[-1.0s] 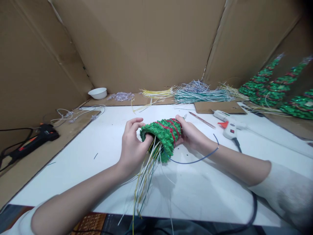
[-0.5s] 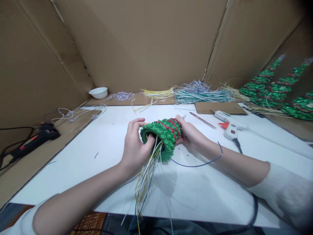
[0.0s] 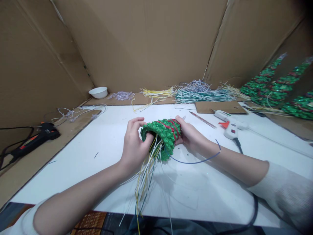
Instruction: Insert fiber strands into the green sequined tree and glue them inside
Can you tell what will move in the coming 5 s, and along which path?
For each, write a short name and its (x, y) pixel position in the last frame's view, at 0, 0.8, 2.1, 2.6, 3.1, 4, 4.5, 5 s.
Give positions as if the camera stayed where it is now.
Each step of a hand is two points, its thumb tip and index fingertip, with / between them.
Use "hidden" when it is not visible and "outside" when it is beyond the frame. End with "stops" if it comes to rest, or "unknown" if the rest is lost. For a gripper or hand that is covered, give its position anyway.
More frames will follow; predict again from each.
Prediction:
right hand: (175, 117)/(169, 126) (176, 117)/(170, 127) (175, 118)/(169, 127) (175, 119)/(169, 129) (175, 119)/(168, 129) (175, 119)/(167, 128) (177, 118)/(170, 128) (185, 110)/(180, 120)

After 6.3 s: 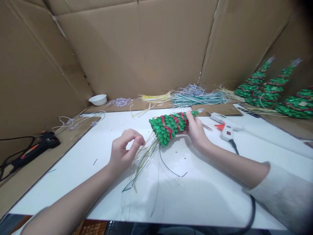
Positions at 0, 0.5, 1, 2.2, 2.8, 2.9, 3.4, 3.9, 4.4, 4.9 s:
green sequined tree with trailing strands: (170, 125) (166, 129) (158, 132) (147, 139) (144, 137) (145, 136) (148, 138) (153, 138) (158, 140) (161, 143)
yellow and white fiber strand pair: hidden hidden hidden hidden hidden (152, 96) (173, 78) (202, 81) (195, 95) (190, 100)
left hand: (140, 138)/(145, 142) (152, 140)/(154, 145) (146, 135)/(151, 132) (137, 136)/(135, 144) (137, 133)/(134, 141) (137, 132)/(135, 141) (136, 131)/(137, 140) (138, 127)/(136, 134) (151, 140)/(142, 145) (151, 151)/(156, 145)

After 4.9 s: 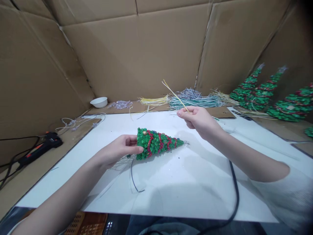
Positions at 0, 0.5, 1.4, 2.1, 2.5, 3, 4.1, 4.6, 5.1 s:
green sequined tree with trailing strands: (155, 143) (153, 141) (149, 136) stops
yellow and white fiber strand pair: (182, 104) (162, 105) (155, 116) (153, 126) (157, 119) (154, 127) (158, 112) (154, 122) (150, 126)
left hand: (146, 150)/(151, 144) (142, 140)/(140, 146) (151, 146)/(157, 142) (151, 145)/(148, 153) (143, 141)/(144, 146) (146, 144)/(148, 146) (130, 127)/(133, 132) (148, 152)/(152, 151) (148, 152)/(151, 152)
right hand: (176, 112)/(182, 116) (168, 127)/(174, 127) (158, 144)/(161, 144) (154, 150)/(158, 150) (156, 141)/(159, 144) (155, 142)/(158, 148) (160, 134)/(166, 139) (150, 151)/(154, 152) (151, 155)/(155, 156)

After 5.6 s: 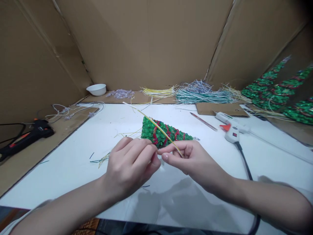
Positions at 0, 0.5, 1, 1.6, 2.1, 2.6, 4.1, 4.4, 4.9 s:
yellow and white fiber strand pair: (159, 129) (167, 121) (168, 117) (167, 116) (190, 125) (193, 124) (176, 126) (175, 130) (175, 131)
left hand: (153, 151)/(156, 156) (152, 146)/(156, 150) (149, 143)/(154, 145) (145, 137)/(146, 143) (126, 124)/(132, 137) (119, 114)/(123, 119) (143, 127)/(148, 131) (145, 129)/(149, 136) (147, 130)/(151, 130)
right hand: (161, 155)/(159, 160) (165, 149)/(162, 153) (168, 146)/(164, 151) (168, 144)/(168, 150) (181, 137)/(190, 151) (183, 138)/(196, 150) (174, 127)/(177, 134) (175, 132)/(170, 136) (171, 132)/(173, 137)

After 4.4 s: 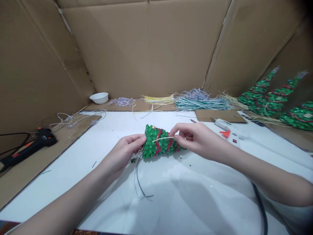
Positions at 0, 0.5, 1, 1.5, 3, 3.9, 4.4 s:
yellow and white fiber strand pair: (177, 137) (177, 139) (175, 140) (172, 141) stops
left hand: (149, 137)/(152, 144) (150, 138)/(153, 137) (152, 139)/(158, 144) (153, 140)/(158, 147) (154, 140)/(162, 145) (155, 141)/(163, 147) (156, 142)/(163, 147)
right hand: (177, 140)/(173, 143) (173, 139)/(176, 144) (171, 141)/(170, 144) (169, 141)/(170, 145) stops

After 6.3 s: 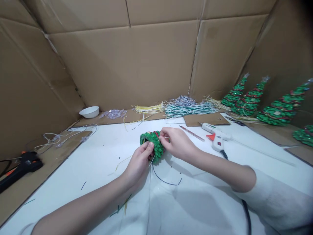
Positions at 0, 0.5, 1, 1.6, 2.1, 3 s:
left hand: (154, 142)/(155, 150) (157, 139)/(157, 144) (155, 140)/(154, 148) (154, 140)/(155, 146) (156, 141)/(157, 145) (159, 145)/(161, 142)
right hand: (162, 137)/(163, 142) (162, 135)/(163, 138) (162, 138)/(161, 142) (161, 138)/(161, 141) (164, 138)/(164, 141) (168, 137)/(168, 136)

